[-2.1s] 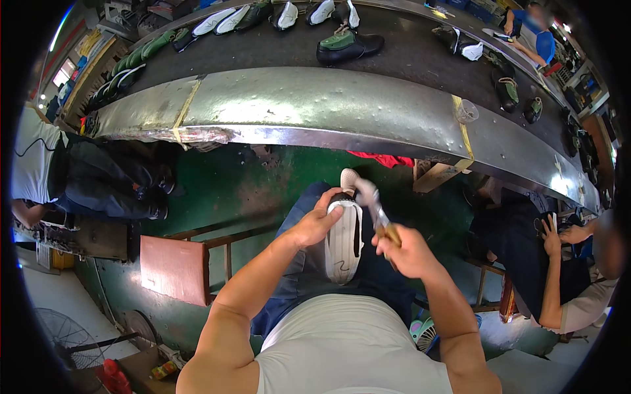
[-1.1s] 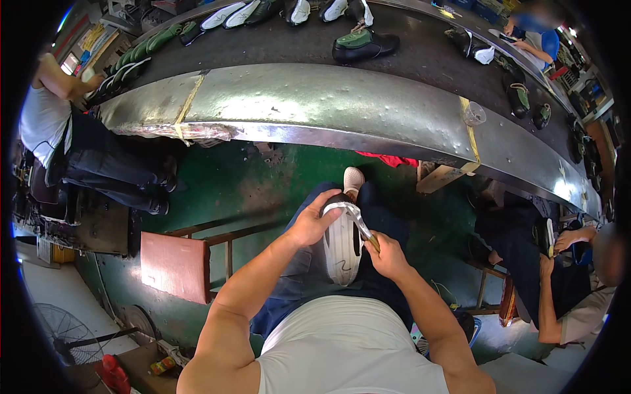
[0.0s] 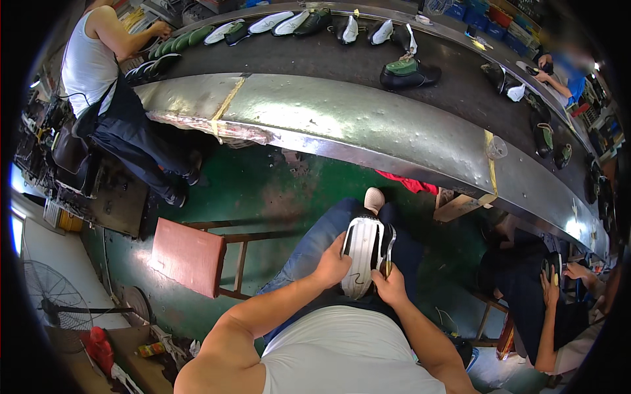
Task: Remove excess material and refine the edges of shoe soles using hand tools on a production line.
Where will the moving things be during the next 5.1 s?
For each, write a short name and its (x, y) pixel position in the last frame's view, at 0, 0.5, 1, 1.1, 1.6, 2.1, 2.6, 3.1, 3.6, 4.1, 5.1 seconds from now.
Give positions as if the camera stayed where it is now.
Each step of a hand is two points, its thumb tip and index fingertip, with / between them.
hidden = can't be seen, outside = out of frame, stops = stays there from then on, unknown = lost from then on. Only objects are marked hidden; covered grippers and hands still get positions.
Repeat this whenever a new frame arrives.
metal lasting pliers: (388, 256) (400, 273) (395, 279) (393, 276) (391, 271) (404, 258) (400, 248) (416, 274) (413, 269) (394, 267) (399, 263)
black shoe with white sole: (361, 256) (378, 261) (388, 260) (386, 261) (378, 255) (379, 255) (379, 256) (387, 240) (373, 259) (379, 260) (378, 262)
left hand: (345, 254)/(346, 234) (359, 267)/(378, 236) (367, 286)/(366, 250) (369, 278)/(367, 251) (358, 246)/(360, 243) (373, 258)/(380, 237) (367, 268)/(360, 246) (358, 253)/(372, 212) (386, 245)/(378, 225) (373, 253)/(365, 256) (369, 240)/(375, 238)
right hand: (374, 270)/(379, 271) (388, 280)/(388, 271) (404, 291)/(406, 278) (406, 291)/(408, 282) (395, 287)/(400, 266) (407, 275)/(407, 276) (403, 261)/(405, 261) (402, 292)/(403, 286) (408, 290)/(407, 285) (397, 287)/(392, 284) (404, 281)/(408, 272)

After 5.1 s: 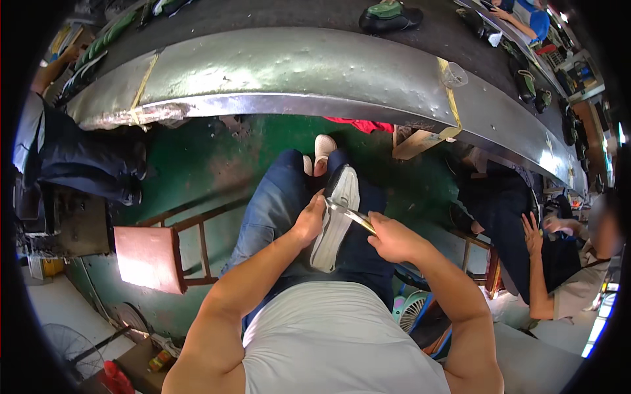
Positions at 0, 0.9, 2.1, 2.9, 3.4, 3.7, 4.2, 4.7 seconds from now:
metal lasting pliers: (355, 217) (366, 232) (356, 253) (361, 262) (358, 228) (394, 190) (373, 60) (371, 70)
black shoe with white sole: (334, 218) (334, 222) (337, 224) (342, 220) (337, 216) (304, 173) outside (335, 4)
left hand: (319, 195)/(326, 191) (344, 202)/(336, 193) (345, 212)/(327, 199) (335, 247)/(318, 213) (336, 242)/(317, 205) (289, 205)/(287, 170) (319, 10)/outside outside
right hand: (365, 237)/(368, 225) (373, 244)/(365, 250) (366, 263)/(367, 255) (373, 274)/(373, 281) (368, 241)/(371, 239) (390, 210)/(399, 197) (381, 74)/(392, 59) (379, 83)/(390, 65)

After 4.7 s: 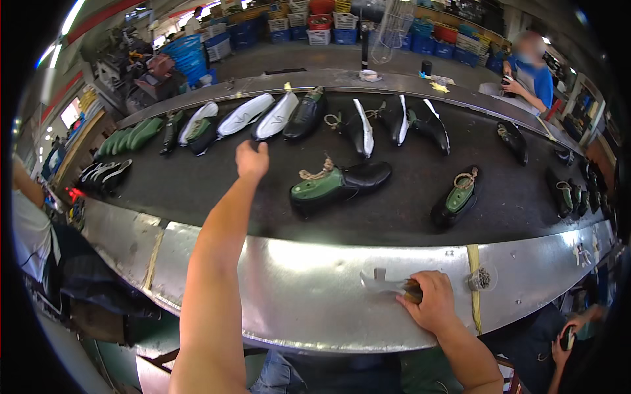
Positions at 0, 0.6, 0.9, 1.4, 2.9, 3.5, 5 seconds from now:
metal lasting pliers: (390, 286) (381, 290) (379, 280) (365, 385) outside outside outside
black shoe with white sole: (275, 117) (266, 132) (228, 211) outside outside outside outside
left hand: (260, 143)/(245, 141) (260, 149)/(257, 156) (213, 258)/(223, 247) outside outside/(333, 386) outside/(319, 384) outside/(296, 378)
right hand: (398, 299)/(412, 279) (391, 303)/(405, 280) (386, 293)/(401, 273) outside/(371, 385) outside outside outside

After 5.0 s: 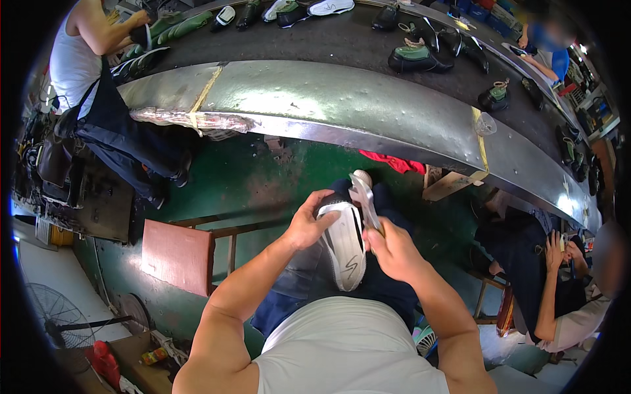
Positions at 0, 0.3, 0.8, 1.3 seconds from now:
metal lasting pliers: (368, 209) (376, 181) (415, 259) (404, 236)
black shoe with white sole: (343, 242) (343, 239) (364, 243) (370, 247)
left hand: (337, 215)/(333, 193) (336, 211)/(334, 187) (371, 212)/(368, 201) (355, 254)/(366, 225)
right hand: (365, 238)/(369, 235) (371, 198)/(362, 200) (409, 266)/(400, 267) (388, 257)/(397, 248)

